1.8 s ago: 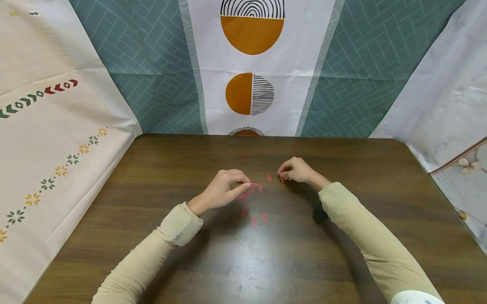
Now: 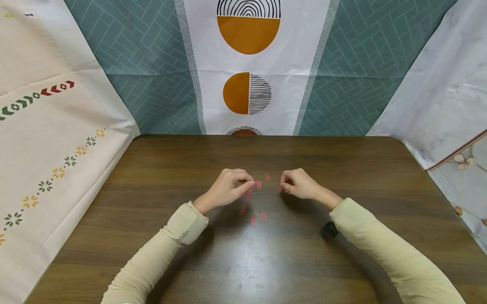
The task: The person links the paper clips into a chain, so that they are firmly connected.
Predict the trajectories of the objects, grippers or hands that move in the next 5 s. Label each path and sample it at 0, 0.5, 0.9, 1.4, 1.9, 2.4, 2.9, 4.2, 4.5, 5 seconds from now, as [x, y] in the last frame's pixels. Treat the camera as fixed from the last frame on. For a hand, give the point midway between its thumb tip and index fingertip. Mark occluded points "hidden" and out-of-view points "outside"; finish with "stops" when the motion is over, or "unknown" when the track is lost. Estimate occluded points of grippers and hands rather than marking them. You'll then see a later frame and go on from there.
pink paper clip: [280, 189] [283, 193] [282, 187] [286, 190] [281, 188] [278, 183] [272, 181] [269, 183] stops

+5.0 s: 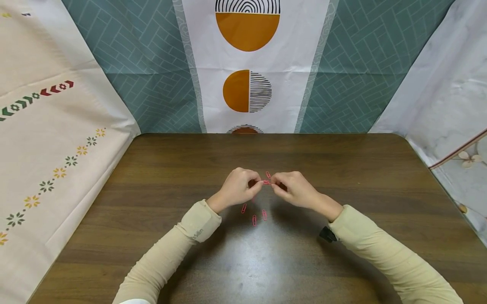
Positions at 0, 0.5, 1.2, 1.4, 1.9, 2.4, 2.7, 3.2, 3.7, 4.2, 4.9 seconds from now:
pink paper clip: [269, 183] [271, 183] [271, 180] [271, 180] [270, 181] [262, 179] [260, 179] stops
right hand: [271, 186] [274, 185] [276, 182] [276, 182] [274, 183] [272, 174] [270, 173] [265, 172] [265, 174] [264, 175] [271, 177]

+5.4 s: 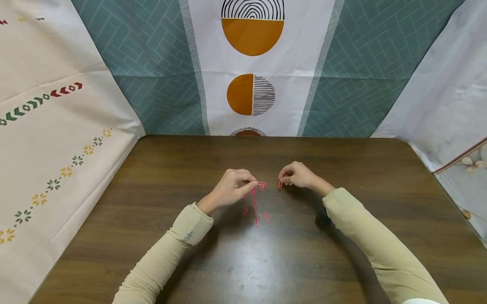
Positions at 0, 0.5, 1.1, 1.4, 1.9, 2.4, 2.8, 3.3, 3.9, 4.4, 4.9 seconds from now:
pink paper clip chain: [254, 199] [254, 199] [256, 195] [257, 195] [259, 195] [258, 196] [257, 197] [256, 196] [256, 195] [262, 191] [261, 193]
pink paper clip: [280, 184] [278, 177] [272, 181] [271, 183] [271, 181] [272, 182] [272, 182] [273, 180] [273, 177] [270, 175] [268, 174]
left hand: [254, 186] [256, 186] [257, 182] [257, 182] [260, 184] [259, 185] [259, 186] [260, 186] [259, 186] [261, 183] [264, 179]

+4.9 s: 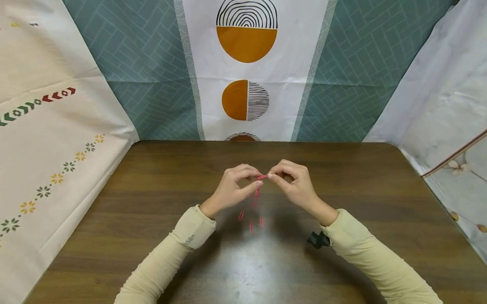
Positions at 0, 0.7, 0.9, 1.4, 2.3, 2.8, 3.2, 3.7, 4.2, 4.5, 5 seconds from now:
pink paper clip chain: [256, 196] [253, 195] [251, 195] [245, 198] [237, 202] [238, 203] [235, 204] [236, 203] [239, 204] [242, 202] [243, 203]
pink paper clip: [263, 177] [260, 176] [259, 177] [253, 178] [245, 185] [245, 188] [245, 188] [247, 186] [249, 186] stops
pink paper clip: [262, 222] [262, 222] [262, 222] [262, 222] [264, 221] [268, 213] [269, 211] [270, 200] [274, 194] [273, 197] [280, 192]
left hand: [260, 182] [253, 181] [251, 183] [245, 184] [238, 190] [238, 193] [238, 193] [240, 191] stops
right hand: [267, 177] [263, 196] [262, 204] [260, 218] [262, 223] [264, 215] [266, 211] [267, 199] [270, 195] [271, 196] [274, 196]

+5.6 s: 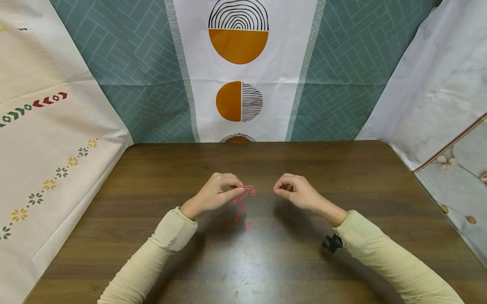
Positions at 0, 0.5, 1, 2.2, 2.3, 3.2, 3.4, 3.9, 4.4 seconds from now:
pink paper clip chain: [242, 203] [243, 202] [244, 201] [248, 197] [248, 198] [245, 195] [245, 195] [249, 195] [254, 191]
pink paper clip: [248, 187] [250, 187] [251, 186] [254, 181] [254, 181] [251, 178] [252, 179] hidden hidden
pink paper clip: [276, 191] [273, 193] [269, 188] [260, 182] [259, 182] [261, 180] [262, 180] [261, 178] [259, 178]
left hand: [241, 192] [243, 192] [244, 190] [248, 185] [248, 185] [244, 182] [245, 183] [247, 187] [252, 180]
right hand: [273, 192] [273, 191] [269, 187] [260, 183] [260, 183] [264, 182] [266, 182] [264, 179] [262, 179]

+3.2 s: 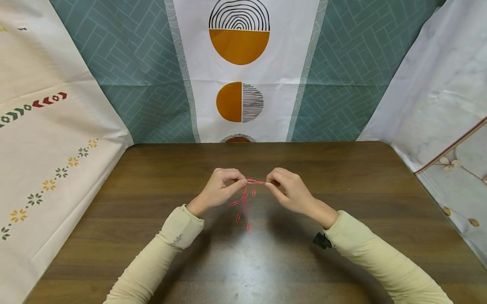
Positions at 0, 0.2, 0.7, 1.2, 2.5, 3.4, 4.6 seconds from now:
pink paper clip chain: [244, 198] [245, 198] [249, 198] [254, 193] [243, 199] [232, 201] [231, 203]
pink paper clip: [261, 182] [262, 183] [260, 180] [259, 180] [246, 181] [235, 183] [232, 188]
left hand: [243, 185] [245, 186] [247, 190] [252, 182] [240, 185] [228, 186] [226, 191]
right hand: [264, 185] [266, 184] [264, 182] [262, 182] [255, 184] [250, 194] [259, 191]

